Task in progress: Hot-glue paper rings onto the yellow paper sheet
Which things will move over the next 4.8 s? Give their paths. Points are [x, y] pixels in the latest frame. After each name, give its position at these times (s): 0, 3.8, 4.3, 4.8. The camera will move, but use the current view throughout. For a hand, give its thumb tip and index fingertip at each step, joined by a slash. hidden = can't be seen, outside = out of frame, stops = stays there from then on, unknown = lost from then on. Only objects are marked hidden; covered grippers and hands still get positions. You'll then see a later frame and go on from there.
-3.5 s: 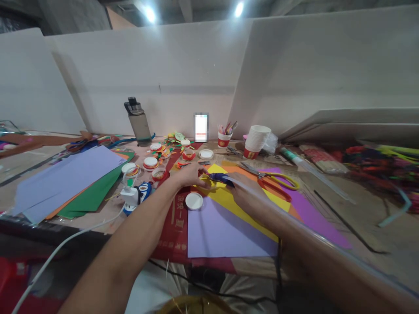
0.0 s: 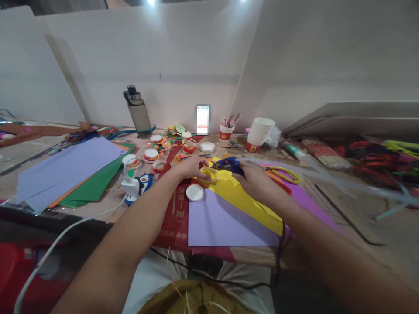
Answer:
blue hot glue gun: [230, 165] [238, 167] [238, 167] [240, 163]
black smartphone: [203, 119] hidden [364, 213] [364, 213]
left hand: [209, 180]/[208, 168] [200, 151]/[200, 156] [213, 178]/[208, 162] [207, 166]/[205, 166]

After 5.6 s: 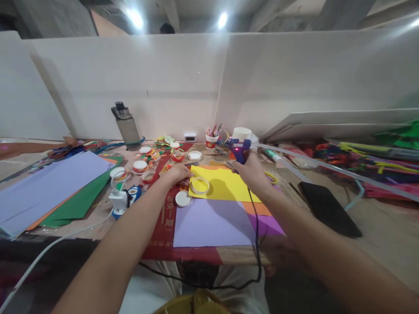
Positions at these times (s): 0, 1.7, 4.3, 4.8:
blue hot glue gun: [239, 148] [251, 153] [227, 163] [227, 162]
left hand: [197, 175]/[192, 177] [191, 177]/[187, 181] [227, 185]/[226, 184] [228, 185]/[227, 185]
right hand: [231, 162]/[240, 155] [242, 162]/[248, 156] unknown

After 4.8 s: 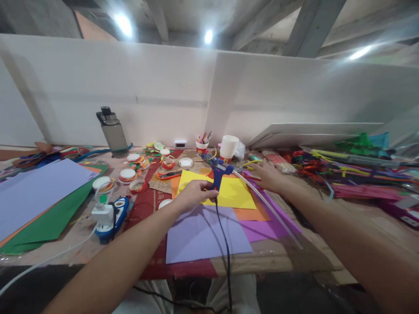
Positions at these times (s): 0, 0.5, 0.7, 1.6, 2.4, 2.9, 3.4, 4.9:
blue hot glue gun: [219, 171] [216, 161] [205, 151] [217, 163] [218, 164] [224, 158] [225, 158] [202, 179]
yellow paper sheet: [220, 191] [220, 191] [220, 191] [220, 191] [208, 194] [212, 195] [206, 186] [204, 180]
left hand: [221, 194]/[220, 193] [219, 185]/[219, 183] [209, 174]/[210, 174] [177, 181]/[187, 178] [188, 199]/[194, 179] [207, 210]/[209, 189] [205, 206]/[194, 193] [183, 200]/[186, 189]

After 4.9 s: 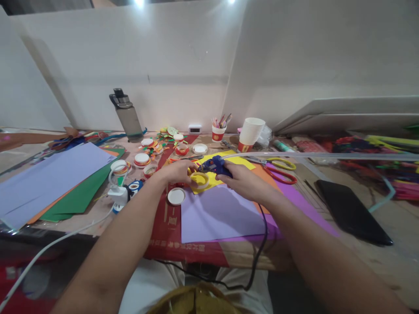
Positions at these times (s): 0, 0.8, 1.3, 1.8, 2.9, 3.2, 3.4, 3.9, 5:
blue hot glue gun: [215, 166] [209, 171] stops

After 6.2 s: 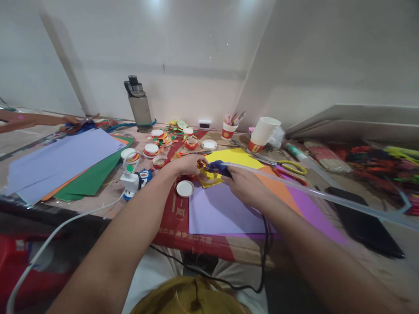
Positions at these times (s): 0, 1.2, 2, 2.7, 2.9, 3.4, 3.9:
blue hot glue gun: [219, 167] [224, 168] [221, 167] [222, 168] [217, 169] [240, 154] [237, 155]
left hand: [204, 179]/[208, 166] [204, 180]/[207, 167] [202, 181]/[207, 166] [203, 180]/[207, 166] [201, 179]/[207, 166] [201, 157]/[199, 160] unknown
right hand: [223, 174]/[220, 173] [231, 174]/[228, 175] [225, 174]/[224, 172] [227, 173]/[222, 172] [223, 174]/[218, 171] [241, 164]/[239, 163] [240, 164]/[238, 164]

